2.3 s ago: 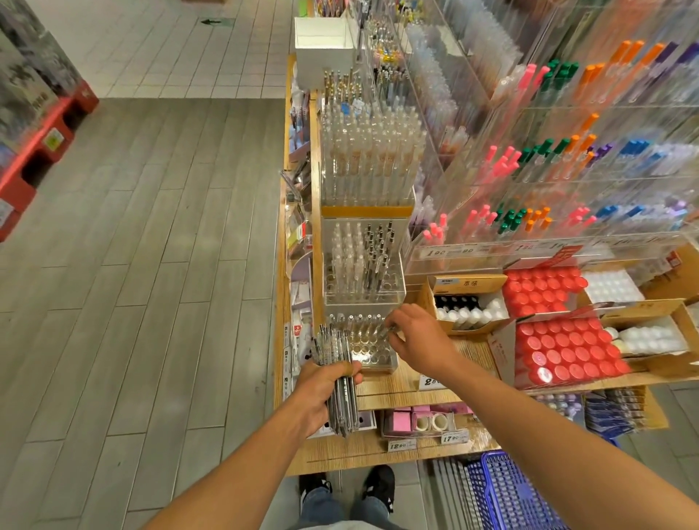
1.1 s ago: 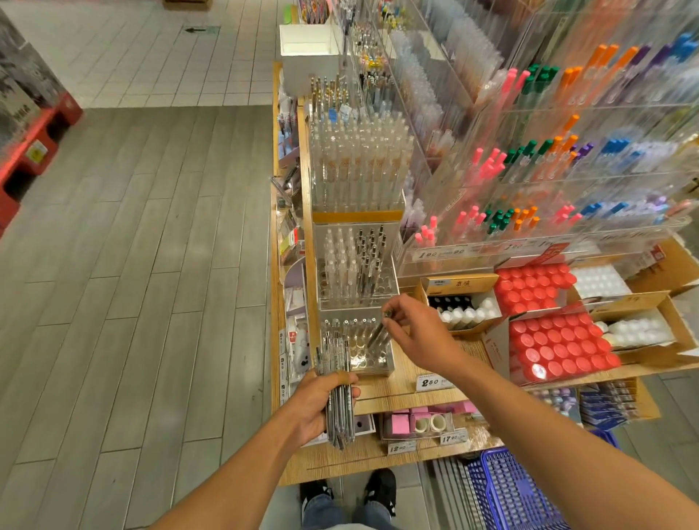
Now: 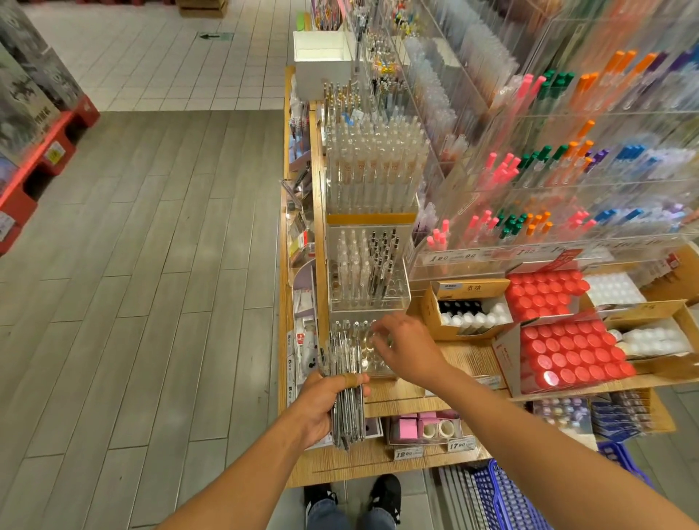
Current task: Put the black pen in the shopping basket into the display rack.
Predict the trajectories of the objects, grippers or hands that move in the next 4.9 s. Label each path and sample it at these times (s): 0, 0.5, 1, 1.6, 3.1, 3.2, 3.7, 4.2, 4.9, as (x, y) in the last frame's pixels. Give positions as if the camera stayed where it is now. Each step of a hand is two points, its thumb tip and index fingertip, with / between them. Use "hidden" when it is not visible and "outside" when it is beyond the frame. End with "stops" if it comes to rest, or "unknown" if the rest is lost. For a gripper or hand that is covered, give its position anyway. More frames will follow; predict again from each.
bunch of black pens: (346, 391) (342, 394) (341, 396) (342, 391) (337, 392) (337, 391) (338, 392) (336, 386) (322, 384)
black pen: hidden (387, 343) (384, 332) (374, 333) hidden hidden hidden hidden hidden
left hand: (370, 384)/(357, 375) (362, 381)/(360, 377) (360, 381)/(348, 379) (358, 381)/(352, 379) (353, 376)/(355, 380) (353, 376)/(355, 378) (356, 379)/(354, 380) (354, 373)/(355, 375) (335, 367)/(339, 364)
right hand: (372, 336)/(370, 330) (392, 319)/(391, 313) (380, 331)/(382, 326) (373, 333)/(371, 330) (368, 329)/(366, 319) (365, 326)/(363, 317) (367, 333)/(364, 330) (348, 338)/(351, 334) (361, 322)/(361, 314)

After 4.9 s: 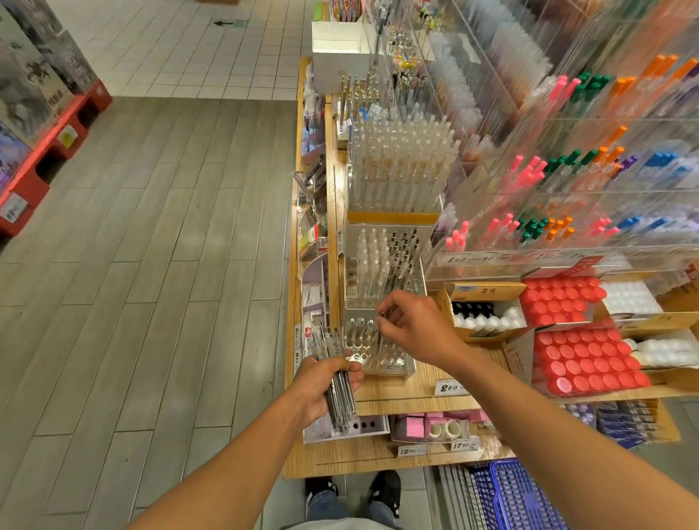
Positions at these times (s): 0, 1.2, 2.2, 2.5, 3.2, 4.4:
bunch of black pens: (335, 380) (342, 378) (329, 382) (321, 383) (331, 381) (327, 395)
black pen: hidden hidden (366, 342) (366, 329) (358, 330) hidden
left hand: (349, 364)/(352, 361) (362, 365)/(362, 365) (342, 363)/(341, 361) (335, 364)/(335, 364) (346, 361)/(347, 361) (340, 374)/(340, 368)
right hand: (378, 321)/(378, 313) (365, 335)/(365, 324) (379, 301)/(377, 302) (376, 303)/(373, 300) (360, 332)/(358, 330) (354, 327)/(359, 323)

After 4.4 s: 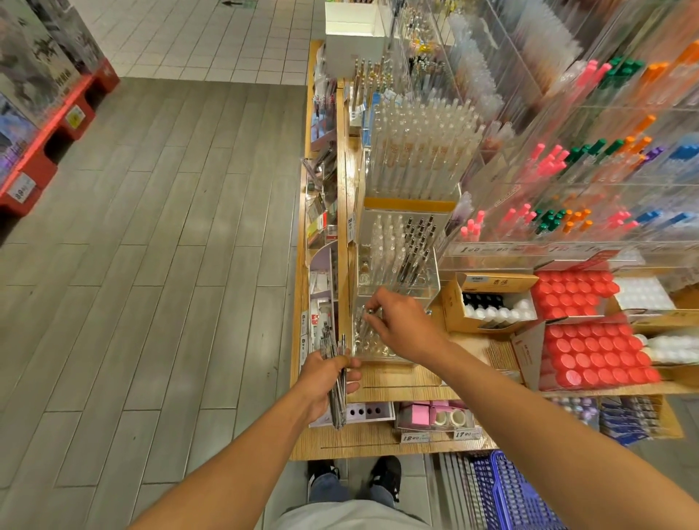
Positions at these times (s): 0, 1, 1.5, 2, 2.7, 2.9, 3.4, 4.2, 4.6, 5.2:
bunch of black pens: (336, 380) (344, 379) (359, 381) (358, 393) (362, 394) (368, 393) (376, 394) (367, 396) (368, 394) (384, 394)
black pen: hidden hidden (387, 371) (432, 331) (426, 333) hidden hidden hidden hidden hidden
black pen: hidden hidden hidden hidden hidden hidden (412, 363) (422, 333) (416, 336) hidden
left hand: (349, 360)/(350, 354) (363, 359)/(363, 355) (377, 356)/(381, 349) (378, 374)/(370, 368) (381, 371)/(376, 365) (391, 367)/(387, 365) (393, 366)/(401, 363) (383, 371)/(390, 365) (385, 371)/(389, 365) (411, 369)/(403, 366)
right hand: (366, 314)/(371, 309) (368, 328)/(366, 316) (397, 344)/(399, 343) (440, 326)/(441, 316) (425, 337)/(427, 327) (428, 344)/(440, 338) (421, 333)/(422, 331) (420, 336)/(417, 327) (416, 334)/(409, 329) (397, 344)/(398, 342)

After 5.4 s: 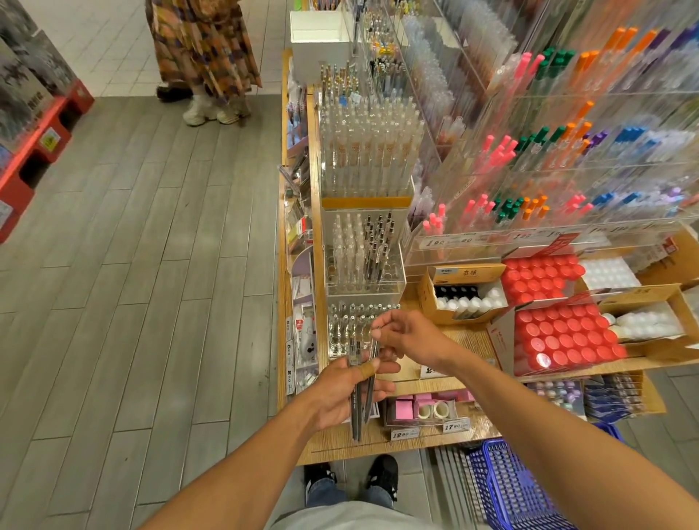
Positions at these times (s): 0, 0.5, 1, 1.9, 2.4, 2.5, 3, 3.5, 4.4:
bunch of black pens: (356, 391) (347, 392) (349, 386) (345, 368) (331, 328) (336, 326) (346, 330) (349, 335) (350, 345)
black pen: (371, 377) (374, 327) (376, 329) hidden hidden hidden hidden hidden hidden
left hand: (382, 361)/(387, 360) (354, 369)/(358, 365) (356, 359)/(359, 357) (351, 340)/(363, 343) (339, 328)/(338, 313) (341, 330)/(341, 311) (343, 339)/(352, 320) (349, 346)/(353, 334) (362, 336)/(358, 343)
right hand: (372, 336)/(372, 332) (385, 311)/(382, 308) (377, 326)/(372, 323) (380, 316)/(384, 309) (375, 327)/(375, 316) (373, 329)/(374, 317) (372, 332)/(369, 327) (371, 327)/(367, 322) (416, 334)/(413, 319)

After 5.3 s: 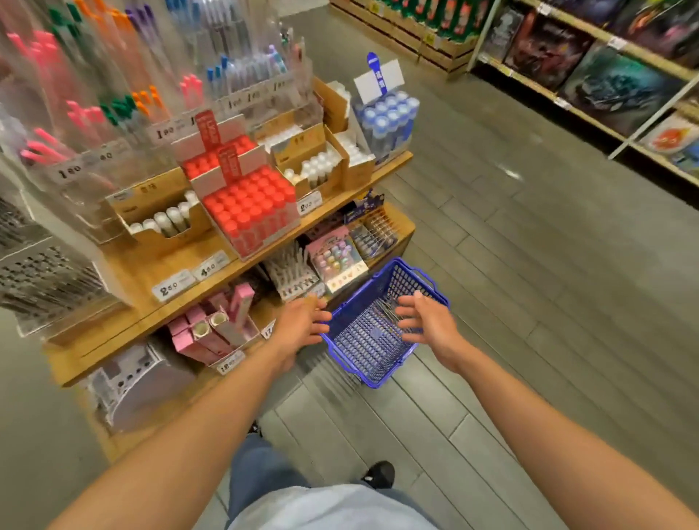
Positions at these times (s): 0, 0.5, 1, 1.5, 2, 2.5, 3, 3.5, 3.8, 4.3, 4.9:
left hand: (315, 299)/(326, 308) (394, 275)/(402, 290) (385, 295)/(392, 303) (374, 308)/(380, 312) (367, 310)/(371, 314) (365, 314)/(367, 314) (365, 318)/(365, 319) (363, 321)/(366, 322) (365, 318)/(367, 320) (368, 317)/(371, 320) (368, 322)/(368, 326)
right hand: (413, 293)/(396, 303) (460, 285)/(446, 294) (420, 294)/(416, 302) (390, 314)/(391, 316) (387, 322)/(388, 322) (376, 317)/(379, 317) (382, 325)/(384, 326) (392, 311)/(393, 309) (399, 317)/(400, 312) (398, 324)/(397, 320) (382, 327)/(383, 324)

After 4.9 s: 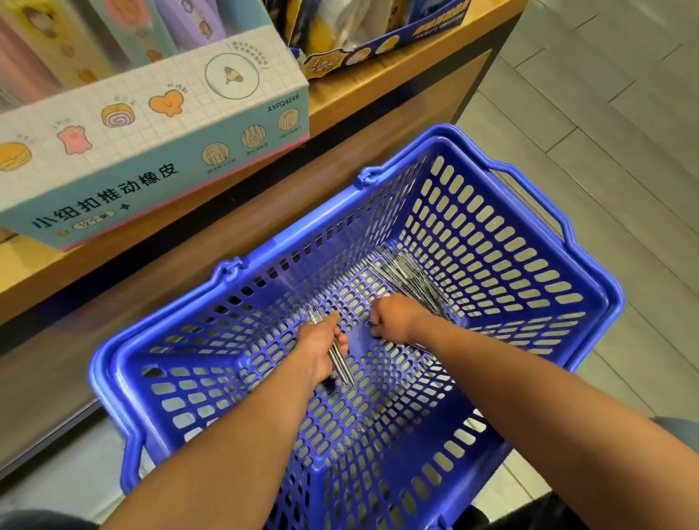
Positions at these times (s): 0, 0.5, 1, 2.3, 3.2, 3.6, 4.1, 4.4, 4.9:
black pen: (382, 326) (353, 326) hidden hidden hidden hidden hidden hidden hidden
left hand: (338, 316)/(339, 327) (343, 301)/(355, 315) (338, 312)/(339, 327) (345, 318)/(348, 324) (342, 322)/(340, 329) (344, 324)/(344, 326) (345, 327)/(347, 328) (352, 316)/(348, 327) (346, 324)/(347, 327)
right hand: (376, 329)/(378, 322) (345, 324)/(351, 320) (399, 293)/(397, 274) (415, 295)/(415, 280) (421, 293)/(423, 289) (423, 304)/(421, 288) (417, 307)/(420, 301) (391, 335)/(396, 340) (404, 302)/(407, 293)

